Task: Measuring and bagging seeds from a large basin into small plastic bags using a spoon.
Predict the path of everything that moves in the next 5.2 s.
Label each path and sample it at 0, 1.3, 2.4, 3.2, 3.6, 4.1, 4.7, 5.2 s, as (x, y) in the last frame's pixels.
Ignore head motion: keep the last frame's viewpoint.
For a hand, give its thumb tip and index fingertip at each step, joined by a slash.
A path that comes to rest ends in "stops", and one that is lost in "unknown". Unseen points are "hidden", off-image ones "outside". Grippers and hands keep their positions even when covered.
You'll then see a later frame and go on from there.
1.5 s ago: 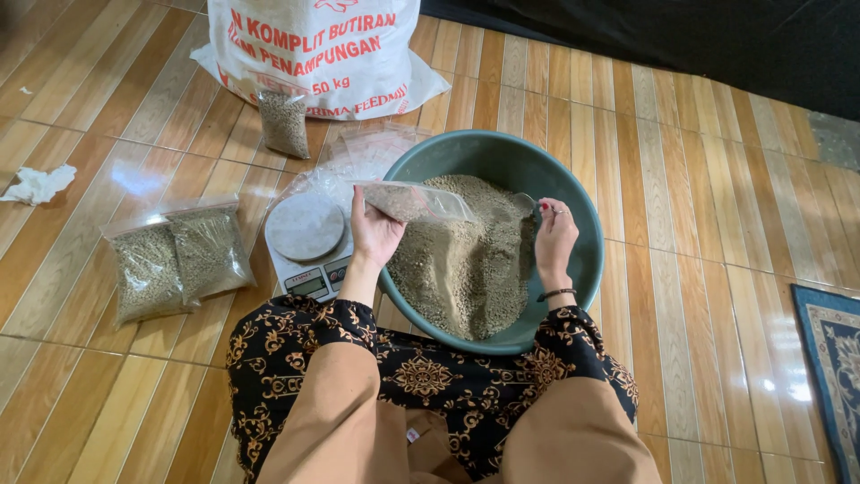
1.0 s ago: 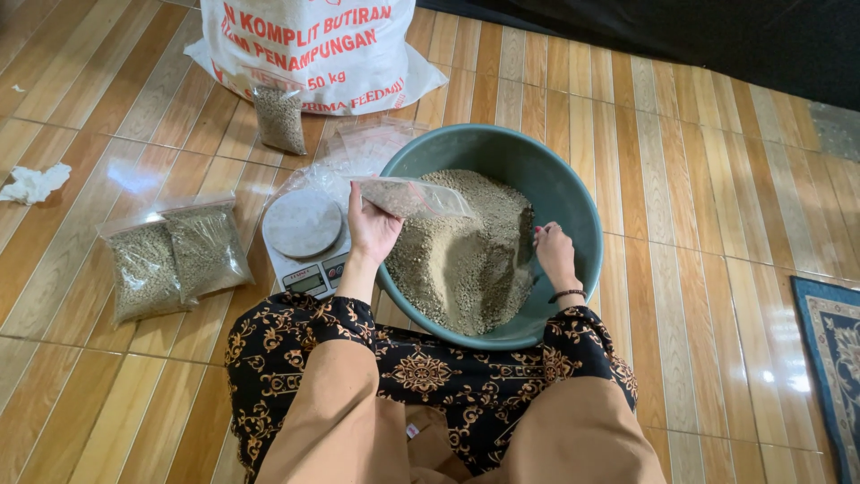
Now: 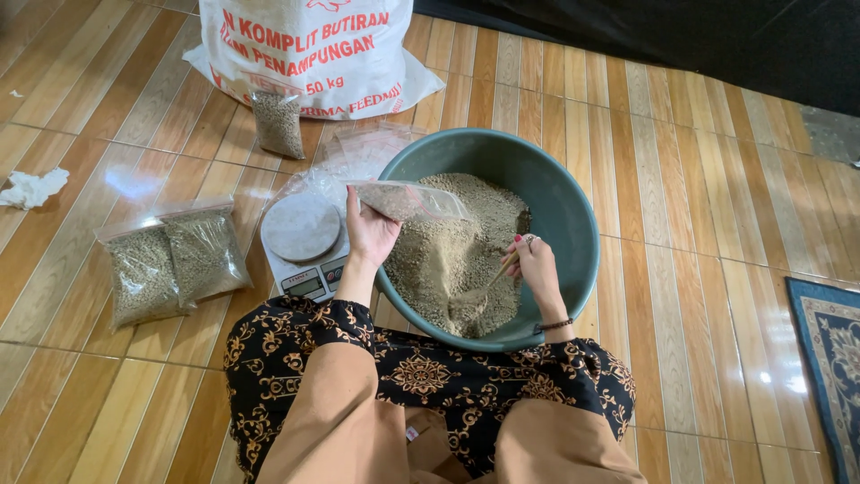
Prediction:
metal spoon: (492, 280) (527, 234) (478, 245) (526, 227) (519, 273) (501, 280) (520, 190) (514, 199)
right hand: (521, 237)/(509, 253) (538, 214)/(536, 222) (512, 204)/(502, 221) (539, 213)/(534, 218) (533, 245)/(529, 255) (526, 240)/(516, 253) (541, 189)/(533, 190) (527, 204)/(523, 207)

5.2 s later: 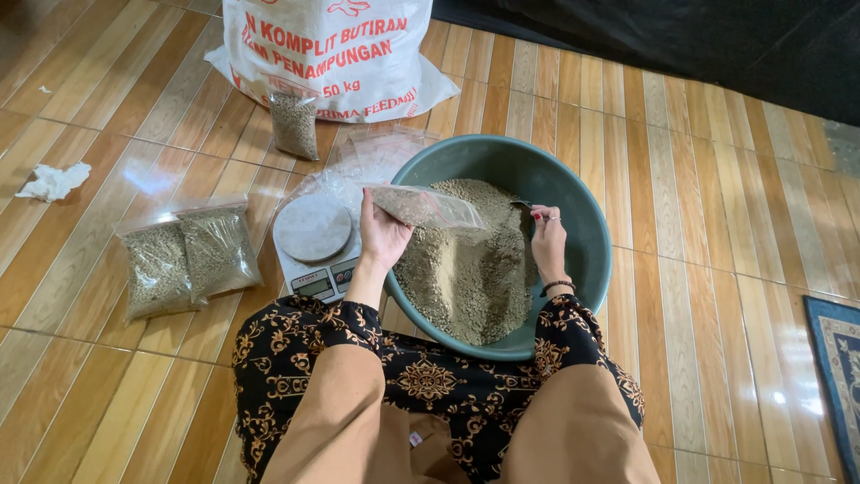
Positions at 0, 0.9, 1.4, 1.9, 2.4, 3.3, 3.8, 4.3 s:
metal spoon: (525, 207) (524, 237) (512, 272) (517, 285) (548, 239) (523, 276) (494, 247) (541, 246)
right hand: (539, 212)/(535, 215) (525, 231)/(527, 237) (513, 271)/(517, 273) (523, 275)/(527, 286) (559, 225)/(558, 230) (525, 255)/(524, 269) (528, 213)/(514, 229) (555, 233)/(547, 239)

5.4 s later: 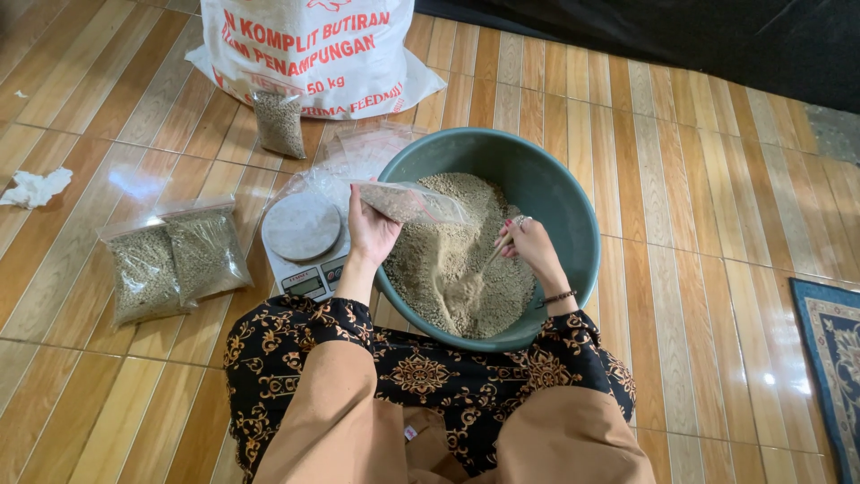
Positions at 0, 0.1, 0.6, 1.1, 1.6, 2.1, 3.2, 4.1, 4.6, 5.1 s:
metal spoon: (486, 263) (482, 240) (537, 224) (524, 277) (502, 282) (523, 207) (523, 255) (483, 227) (530, 223) (515, 274)
right hand: (512, 222)/(502, 236) (515, 201)/(503, 216) (550, 209)/(544, 215) (536, 250)/(532, 256) (524, 242)/(515, 256) (551, 188)/(541, 194) (528, 241)/(528, 245) (520, 198)/(506, 208) (543, 210)/(536, 216) (522, 247)/(517, 260)

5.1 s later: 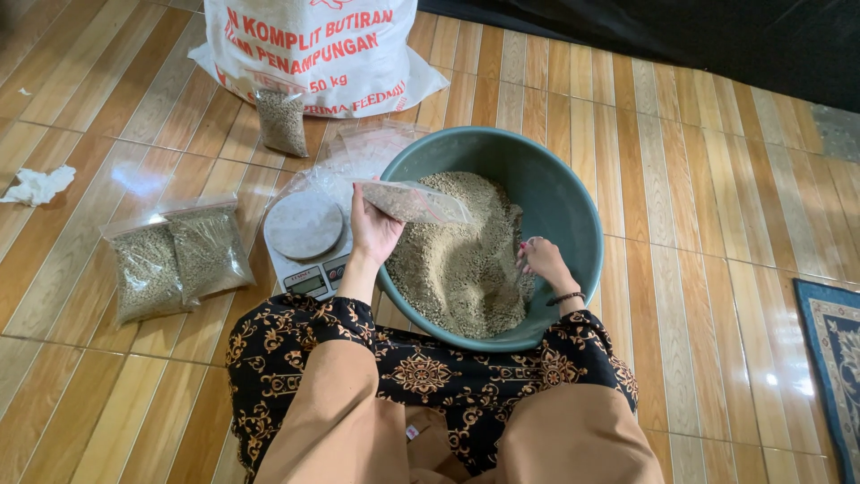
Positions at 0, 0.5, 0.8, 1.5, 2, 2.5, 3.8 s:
metal spoon: (517, 273) (507, 273) (491, 261) (532, 207) (530, 237) (519, 248) (532, 223)
right hand: (525, 245)/(519, 258) (520, 238)/(511, 251) (513, 217)/(503, 233) (552, 202)/(545, 204) (539, 219)/(539, 230) (524, 228)/(519, 241) (541, 199)/(535, 212)

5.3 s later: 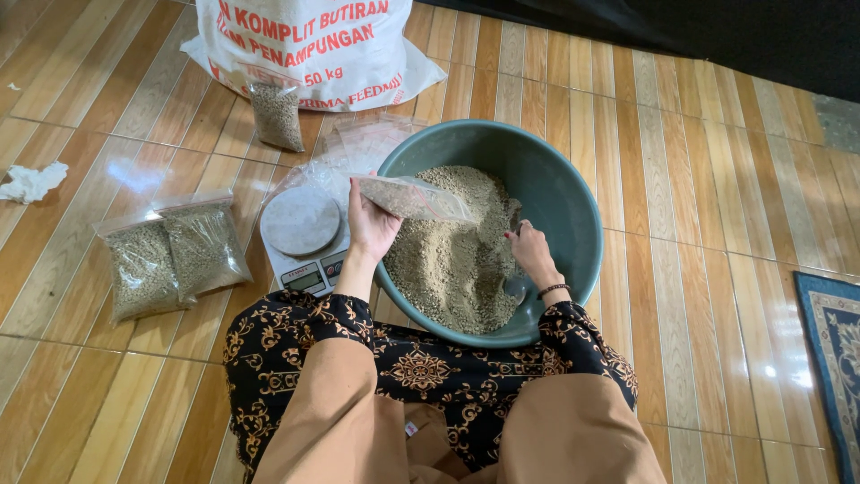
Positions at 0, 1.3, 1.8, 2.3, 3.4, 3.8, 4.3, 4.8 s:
clear zip bag partly filled with seeds: (410, 199) (417, 207) (427, 206) (429, 204) (406, 192) stops
metal spoon: (515, 265) (504, 270) (543, 235) (540, 209) (537, 224) (527, 263) (525, 263) (518, 273)
left hand: (352, 176)/(374, 171) (360, 174)/(386, 169) (391, 173)/(403, 179) (386, 176)/(406, 181) (368, 181)/(387, 195) (364, 175)/(394, 187) stops
right hand: (506, 233)/(519, 241) (502, 240)/(506, 251) (572, 200)/(556, 222) (597, 171)/(574, 192) (552, 199)/(548, 207) (528, 226)/(537, 225) (524, 227)/(534, 227) (513, 233)/(525, 228)

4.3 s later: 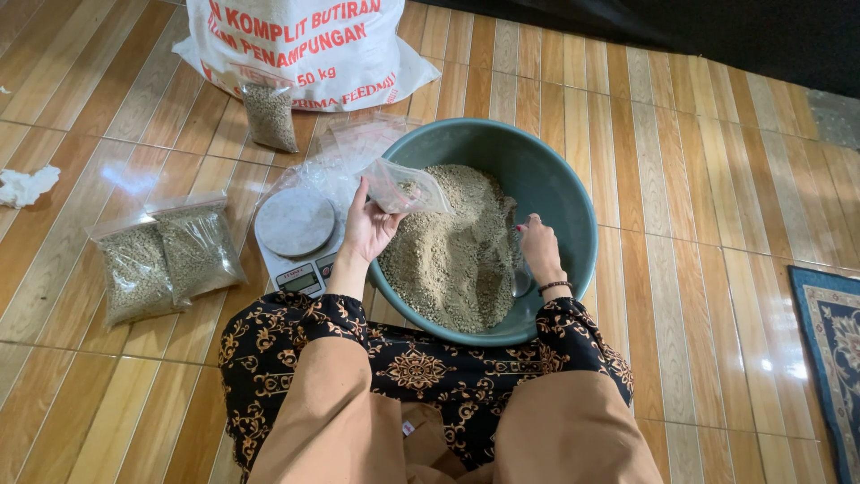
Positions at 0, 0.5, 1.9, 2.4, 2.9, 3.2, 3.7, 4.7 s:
metal spoon: (521, 262) (515, 271) (495, 277) (493, 276) (504, 263) (533, 222) (516, 185) (538, 207)
right hand: (521, 226)/(530, 226) (510, 232)/(522, 227) (494, 239)/(495, 249) (494, 239)/(494, 247) (525, 220)/(517, 232) (576, 181)/(565, 196) (575, 152)/(558, 166) (565, 184)/(557, 188)

